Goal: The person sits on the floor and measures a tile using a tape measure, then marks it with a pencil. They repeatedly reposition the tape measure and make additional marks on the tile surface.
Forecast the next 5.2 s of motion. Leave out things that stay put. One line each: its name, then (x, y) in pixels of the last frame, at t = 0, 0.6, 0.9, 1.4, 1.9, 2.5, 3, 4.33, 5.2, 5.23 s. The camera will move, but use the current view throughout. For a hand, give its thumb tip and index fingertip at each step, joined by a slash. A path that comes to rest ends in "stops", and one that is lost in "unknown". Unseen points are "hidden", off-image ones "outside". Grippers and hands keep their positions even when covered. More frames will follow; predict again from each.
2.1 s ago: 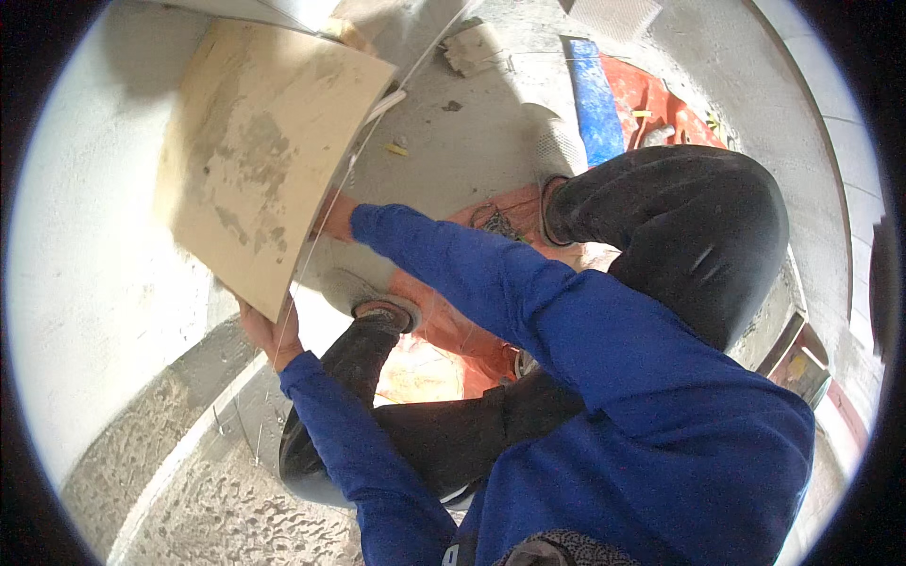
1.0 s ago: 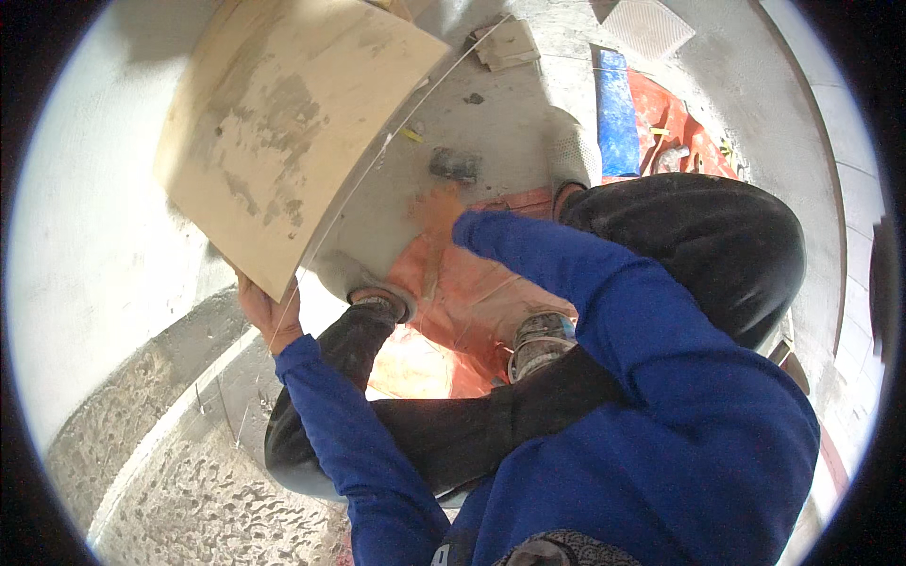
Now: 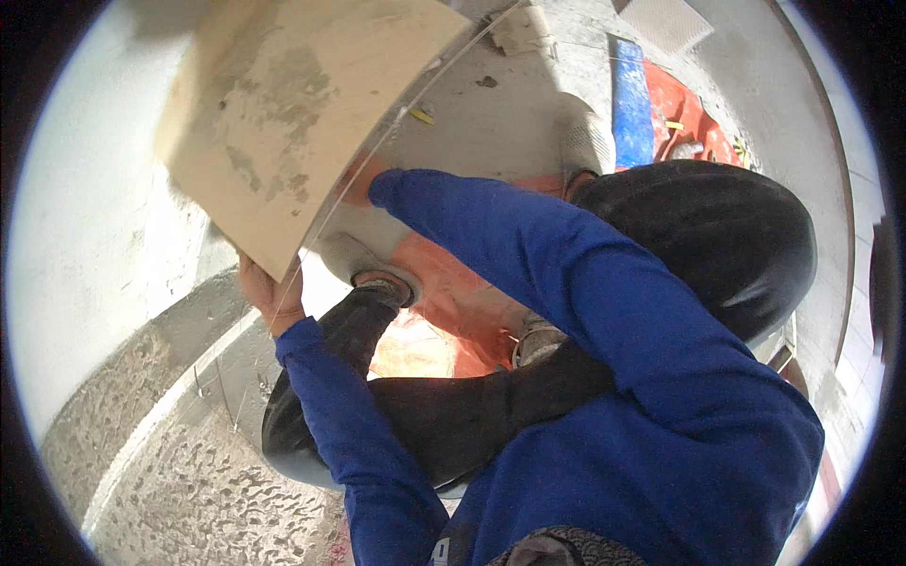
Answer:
stained beige square board: (290, 113) (299, 118) (298, 112) (295, 105) (288, 96) (277, 94) (253, 117) (196, 207) stops
left hand: (283, 232)/(255, 223) (244, 238)/(256, 211) (238, 241)/(251, 212) (238, 233)/(254, 197) (243, 212)/(267, 175) (302, 193)/(295, 174) (334, 173)/(319, 163) (350, 130)/(320, 102) (350, 129)/(339, 117) (352, 130)/(340, 117)
right hand: (326, 180)/(316, 166) (319, 179)/(307, 164) (313, 181)/(302, 164) (319, 181)/(306, 163) (342, 167)/(325, 148) (354, 156)/(336, 136) (382, 136)/(362, 117) (226, 211)/(232, 218) (285, 174)/(283, 173) (285, 173)/(283, 171)

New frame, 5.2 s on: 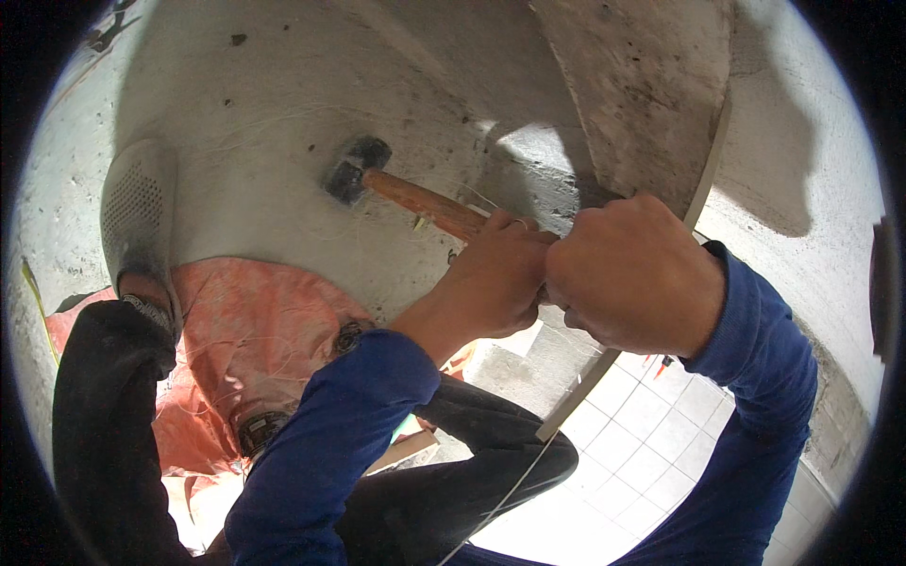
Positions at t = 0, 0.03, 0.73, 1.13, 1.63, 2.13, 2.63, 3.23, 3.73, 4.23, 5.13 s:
stained beige square board: (689, 219) (689, 219) (689, 219) (689, 219) (689, 219) (689, 219) (689, 219) (689, 219) (689, 219) (689, 219) (595, 234)
wooden-handled rubber mallet: (406, 194) (406, 194) (425, 219) (397, 209) (379, 195) (377, 192) (375, 192) (371, 192) (366, 222) (392, 246) (392, 246)
left hand: (534, 285)/(546, 270) (533, 287)/(546, 271) (544, 296)/(550, 287) (532, 291)/(547, 277) (522, 286)/(534, 267) (523, 278)/(535, 265) (551, 278)/(554, 257) (545, 292)/(569, 240) (444, 232)/(470, 143) (306, 441)/(302, 390) (607, 149)/(535, 123)
right hand: (573, 293)/(573, 287) (574, 293)/(575, 287) (577, 298)/(567, 278) (577, 293)/(566, 275) (577, 296)/(562, 272) (591, 285)/(581, 279) (555, 301)/(571, 265) (681, 361)/(710, 318) (644, 430)/(664, 418) (643, 386)/(647, 372) (598, 322)/(591, 307)

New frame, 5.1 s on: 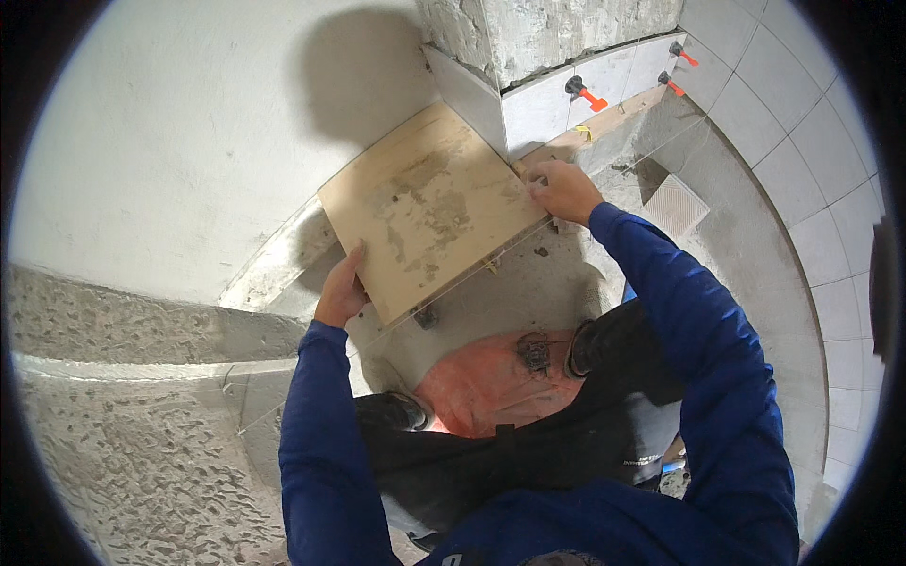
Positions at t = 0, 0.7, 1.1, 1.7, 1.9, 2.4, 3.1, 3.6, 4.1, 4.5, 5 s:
stained beige square board: (428, 212) (424, 206) (422, 208) (423, 209) (424, 209) (424, 209) (411, 207) (393, 210) (410, 208) stops
left hand: (358, 245)/(375, 249) (355, 235)/(370, 235) (357, 234)/(371, 235) (357, 233)/(372, 234) (358, 233)/(373, 234) (359, 234)/(374, 233) (348, 253)/(359, 250) (340, 250)/(358, 246) (346, 250)/(361, 243) stops
right hand: (530, 185)/(531, 182) (528, 199)/(524, 185) (528, 200)/(524, 184) (531, 200)/(524, 184) (530, 200)/(524, 183) (528, 190)/(527, 182) (600, 241)/(595, 209) (559, 194)/(551, 186) (528, 198)/(521, 192) (528, 194)/(515, 187) (531, 187)/(527, 185)

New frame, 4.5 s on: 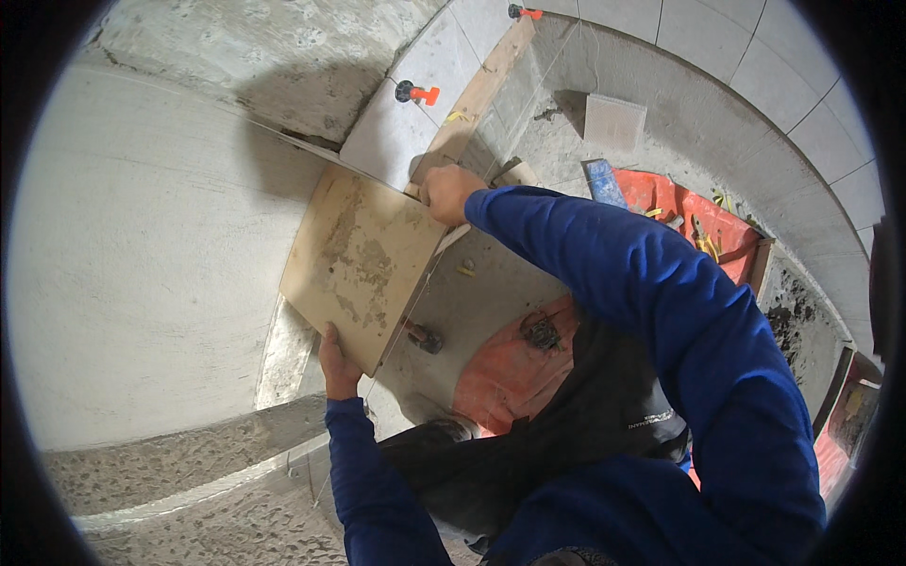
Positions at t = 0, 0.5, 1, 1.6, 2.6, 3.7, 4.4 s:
stained beige square board: (358, 263) (363, 263) (363, 261) (368, 260) (374, 259) stops
short white plastic pipe: (452, 238) (452, 238) (452, 238) hidden hidden hidden (441, 343)
left hand: (326, 323)/(337, 311) (328, 323)/(343, 311) (332, 320)/(345, 308) (338, 316)/(351, 305) (337, 318)/(352, 306) (340, 313)/(353, 301) (344, 308)/(356, 297)
right hand: (442, 203)/(430, 202) (440, 196)/(439, 194) (439, 205)/(436, 202) (435, 209)/(437, 205) (406, 318)/(403, 300) (396, 319)/(389, 301) (442, 384)/(424, 374)

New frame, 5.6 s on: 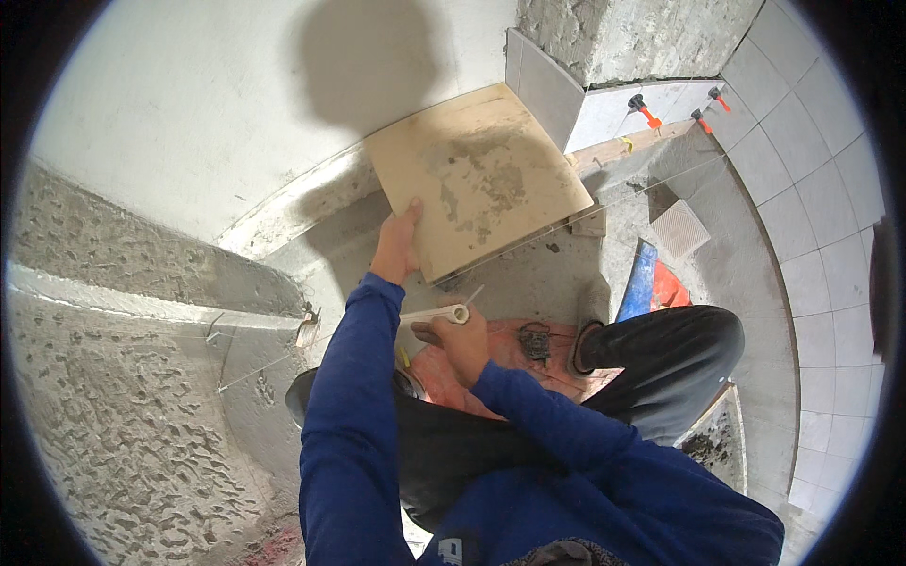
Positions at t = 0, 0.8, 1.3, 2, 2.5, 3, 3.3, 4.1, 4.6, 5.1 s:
short white plastic pipe: (432, 316) (411, 301) (403, 294) (404, 287) (404, 287) (404, 288) (401, 289) (399, 289) (398, 303) (398, 276)
left hand: (416, 198)/(425, 200) (413, 200)/(424, 203) (416, 201)/(426, 205) (418, 208)/(427, 216) (419, 208)/(426, 216) (420, 208)/(426, 215) (418, 207)/(426, 212) (402, 197)/(408, 200) (417, 353)/(412, 340) (408, 291)/(383, 266)
right hand: (432, 321)/(434, 304) (411, 294)/(419, 287) (392, 298)/(405, 288) (394, 288)/(405, 274) (392, 285)/(402, 277) (394, 289)/(405, 277) (391, 287)/(406, 270) (440, 309)/(455, 279) (541, 234)/(527, 239) (530, 222)/(520, 223)

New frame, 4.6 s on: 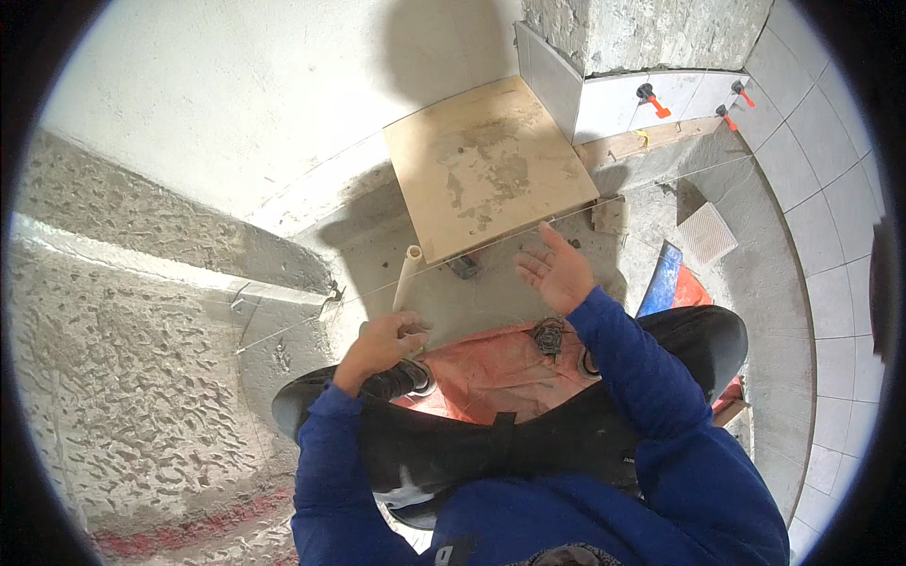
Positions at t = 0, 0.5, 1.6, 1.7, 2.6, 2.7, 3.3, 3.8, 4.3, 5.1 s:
short white plastic pipe: (405, 283) (413, 259) (372, 265) (370, 267) hidden hidden (391, 285) stops
left hand: (418, 332)/(416, 319) (422, 274)/(400, 249) (402, 270)/(376, 243) (400, 272)/(372, 243) (400, 445)/(369, 406) (394, 464)/(360, 425) (395, 494)/(359, 461) (401, 493)/(371, 464) unknown
right hand: (547, 225)/(538, 231) (539, 213)/(530, 214) (512, 338)/(519, 294) (531, 340)/(542, 294) (679, 441)/(701, 448) (678, 443)/(701, 447) (672, 456)/(691, 459) (671, 456)/(689, 459) (673, 453)/(692, 457) (690, 430)/(708, 437)

